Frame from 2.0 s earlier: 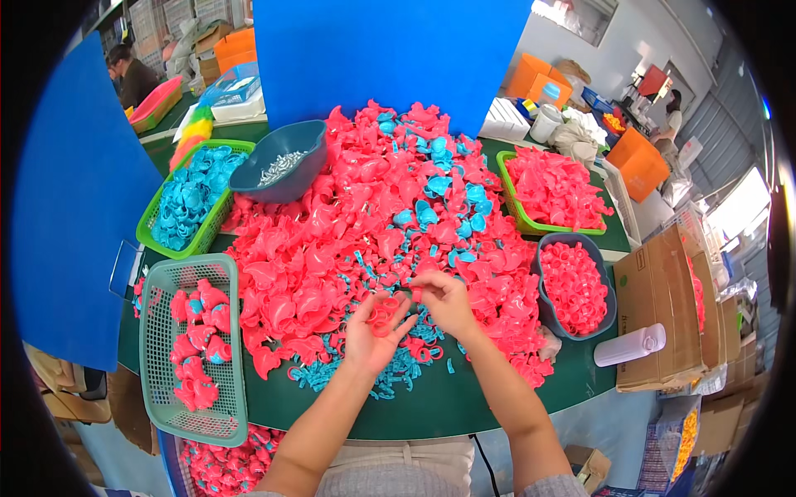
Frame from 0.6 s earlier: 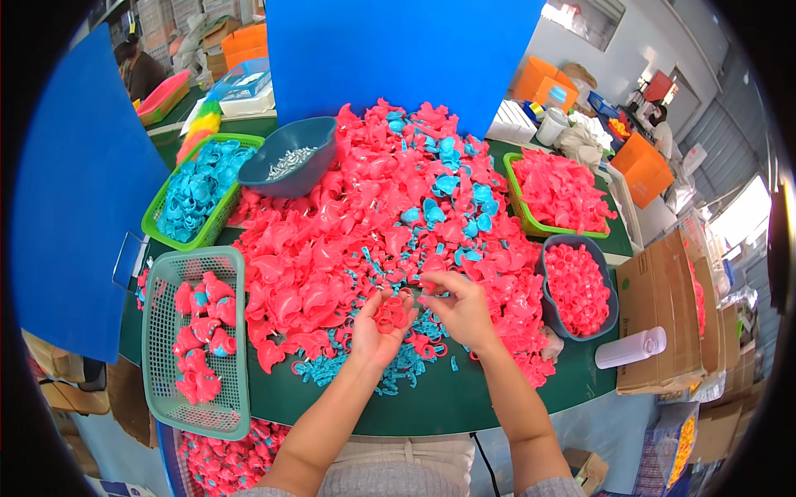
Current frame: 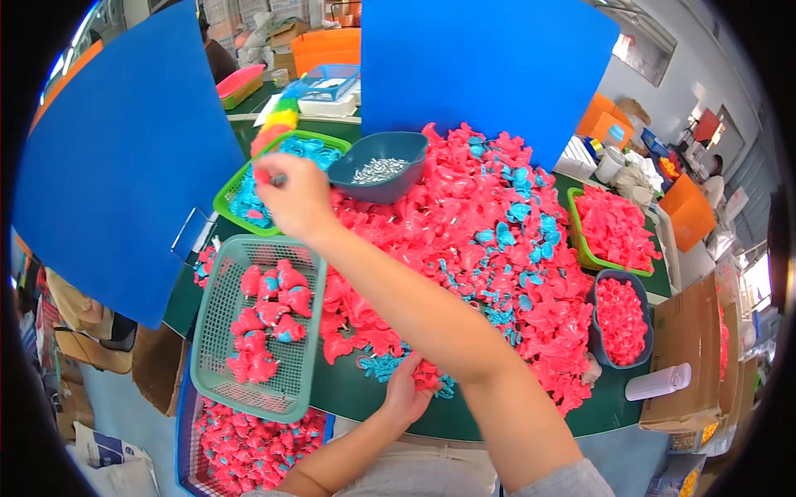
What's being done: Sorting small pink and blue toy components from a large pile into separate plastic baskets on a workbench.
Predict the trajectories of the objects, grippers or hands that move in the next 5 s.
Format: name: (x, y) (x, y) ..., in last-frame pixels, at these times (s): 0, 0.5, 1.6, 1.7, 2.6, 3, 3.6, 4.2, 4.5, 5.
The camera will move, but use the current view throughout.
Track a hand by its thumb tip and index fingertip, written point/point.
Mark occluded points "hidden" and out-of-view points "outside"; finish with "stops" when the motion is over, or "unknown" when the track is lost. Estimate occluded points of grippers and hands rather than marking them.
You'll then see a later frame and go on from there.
handful of small pink rings: (427, 376) (427, 364) (447, 366) (447, 365) (432, 355) (436, 351) (586, 321) hidden hidden hidden
left hand: (415, 352)/(427, 356) (412, 341)/(425, 351) (436, 343)/(450, 347) (436, 342)/(450, 346) (415, 336)/(429, 337) (422, 333)/(436, 334) (577, 300)/(584, 305) (596, 315)/(590, 305) (472, 308)/(469, 301) (465, 317)/(460, 310)
right hand: (262, 186)/(259, 168) (430, 308)/(434, 288) (482, 349)/(482, 341) (479, 351)/(479, 342) (478, 350)/(472, 340) (487, 345)/(487, 336) (602, 326)/(606, 317) (616, 294)/(627, 280) (531, 332)/(534, 326) (497, 337)/(502, 331)

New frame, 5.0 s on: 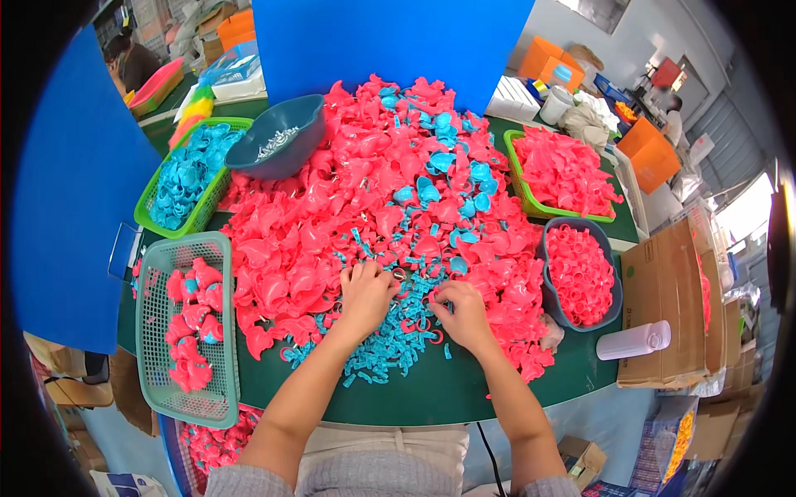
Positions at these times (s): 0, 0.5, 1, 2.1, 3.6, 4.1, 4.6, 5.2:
handful of small pink rings: hidden hidden hidden (383, 325) (391, 316) (375, 296) (361, 285) (356, 287)
left hand: (395, 289)/(388, 282) (401, 295)/(402, 292) (412, 314)/(404, 309) (381, 300)/(386, 309) (386, 295)/(392, 292) (360, 269)/(375, 269) (345, 253)/(357, 256) (343, 258)/(354, 263)
right hand: (434, 307)/(440, 301) (441, 312)/(434, 304) (440, 308)/(437, 304) (440, 339)/(440, 333) (449, 290)/(447, 284) (410, 280)/(409, 267) (396, 281)/(405, 278) (449, 258)/(456, 247)

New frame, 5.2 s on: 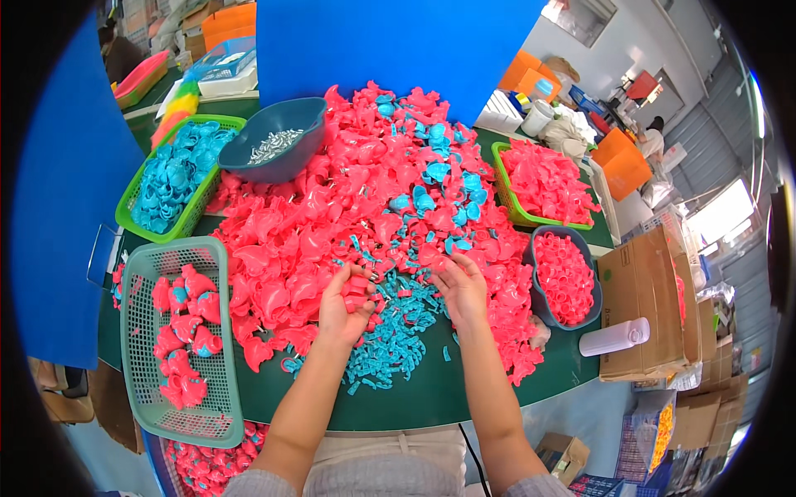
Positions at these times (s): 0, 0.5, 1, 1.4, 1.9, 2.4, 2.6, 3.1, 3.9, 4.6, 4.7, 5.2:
handful of small pink rings: (357, 294) (365, 296) (370, 297) (368, 297) (367, 298) (369, 297) (370, 296) (360, 293) (364, 294) (365, 291) (364, 291) (375, 299)
left hand: (343, 265)/(355, 270) (353, 269)/(365, 273) (361, 272)/(373, 276) (359, 272)/(370, 275) (359, 272)/(370, 276) (359, 272)/(370, 276) (360, 272)/(373, 276) (348, 267)/(358, 268) (351, 267)/(364, 267) (351, 267)/(364, 268) (350, 267)/(364, 268) (360, 271)/(378, 270)
right hand: (444, 264)/(450, 254) (443, 269)/(457, 245) (407, 288)/(408, 275) (409, 301)/(414, 292) (411, 293)/(420, 275) (441, 258)/(438, 253) (414, 276)/(419, 258) (424, 257)/(429, 242) (406, 266)/(395, 249) (403, 273)/(393, 259) (402, 271)/(392, 258) (394, 286)/(384, 268)

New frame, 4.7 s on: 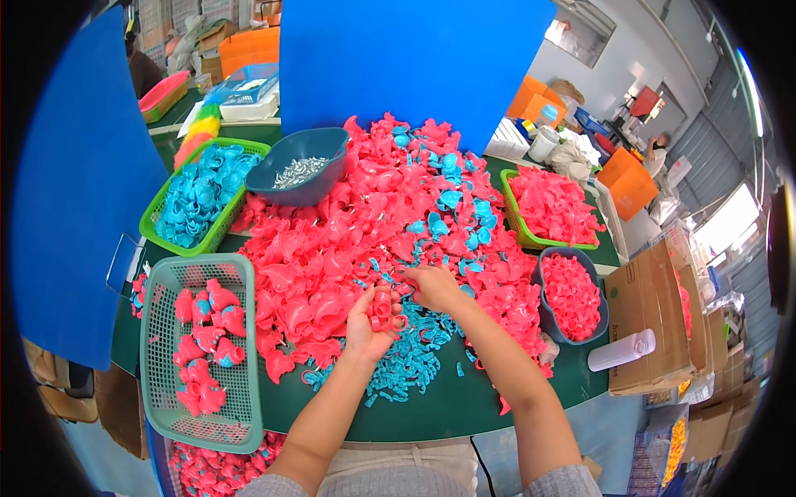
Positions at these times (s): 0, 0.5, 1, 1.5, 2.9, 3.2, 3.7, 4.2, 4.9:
left hand: (371, 287)/(384, 289) (380, 291)/(397, 290) (375, 290)/(395, 286) (374, 290)/(394, 288) (376, 297)/(398, 291) (373, 293)/(393, 288) (374, 292)/(394, 290) (379, 291)/(394, 290) (354, 290)/(374, 287)
right hand: (418, 293)/(409, 281) (412, 305)/(403, 288) (397, 317)/(394, 306) (426, 282)/(429, 277) (394, 313)/(394, 305) (407, 304)/(404, 294) (418, 296)/(413, 285) (414, 305)/(417, 286) (406, 282)/(410, 268)

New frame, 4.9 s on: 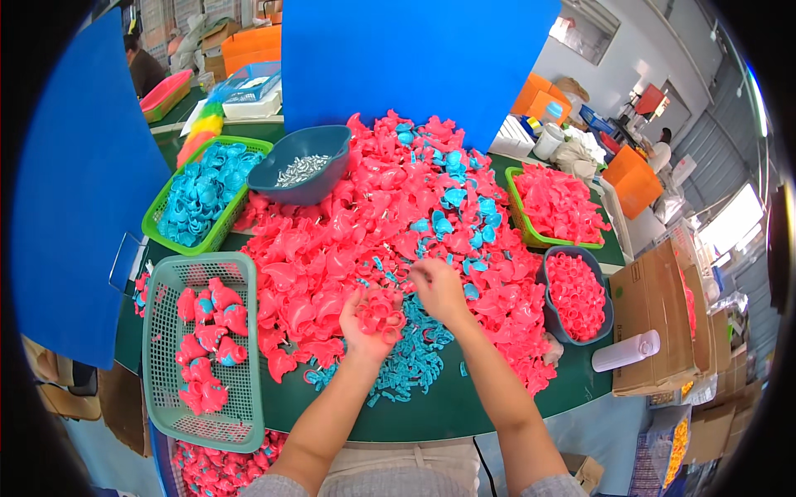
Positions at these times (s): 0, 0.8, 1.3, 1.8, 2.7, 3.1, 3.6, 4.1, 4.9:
handful of small pink rings: (377, 312) (365, 309) (357, 306) (360, 308) (577, 270) hidden hidden hidden hidden
few small pink rings: hidden hidden hidden hidden hidden hidden hidden (406, 276) (412, 292)
small bunch of pink rings: hidden hidden hidden hidden hidden hidden hidden (489, 294) (453, 316)
left hand: (354, 290)/(374, 287) (341, 288)/(361, 281) (333, 286)/(352, 279) (337, 286)/(355, 282) (577, 262)/(568, 257) (566, 299)/(565, 282) (424, 298)/(427, 283) (403, 264)/(408, 265) (420, 278)/(413, 285)
right hand: (406, 281)/(410, 267) (406, 299)/(406, 294) (396, 298)/(403, 293) (413, 295)/(414, 291) (580, 295)/(586, 283) (577, 304)/(589, 291) (443, 307)/(449, 294) (498, 286)/(495, 273) (454, 319)/(459, 316)

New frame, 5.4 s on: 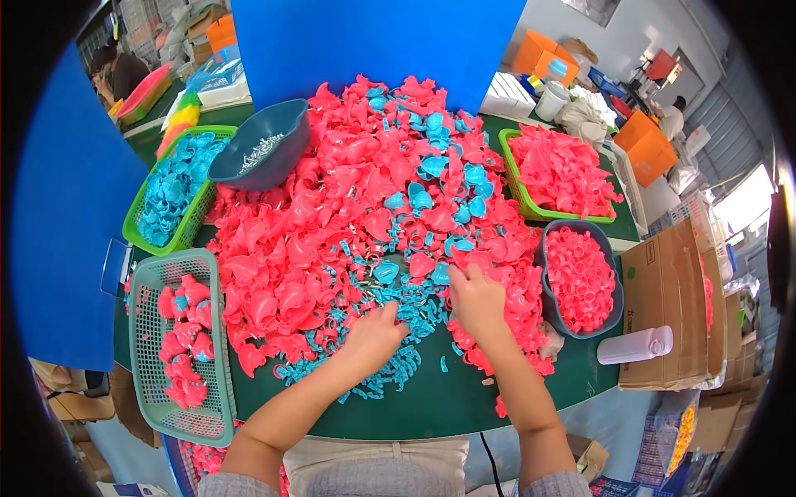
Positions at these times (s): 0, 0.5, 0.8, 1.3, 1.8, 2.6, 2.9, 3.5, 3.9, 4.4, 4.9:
few small pink rings: hidden hidden hidden hidden (359, 297) (390, 306) (465, 324) hidden hidden hidden hidden
small bunch of pink rings: (443, 300) (452, 296) (469, 300) (472, 303) (474, 305) (451, 313) (464, 324) (591, 279) hidden hidden hidden
left hand: (398, 338)/(397, 332) (392, 317)/(389, 311) (401, 318)/(397, 315) (398, 330)/(397, 327) (378, 286)/(377, 292) (408, 298)/(406, 302) (482, 322)/(478, 313) (467, 317)/(464, 303) (406, 335)/(401, 326) (366, 380)/(359, 365) unknown
right hand: (451, 290)/(452, 279) (435, 295)/(443, 295) (460, 273)/(460, 278) (449, 309)/(454, 305) (469, 281)/(471, 288) (455, 294)/(445, 292) (475, 298)/(456, 286) (615, 265)/(610, 254) (566, 261)/(568, 251) (568, 269)/(569, 260) (568, 270)/(566, 259)

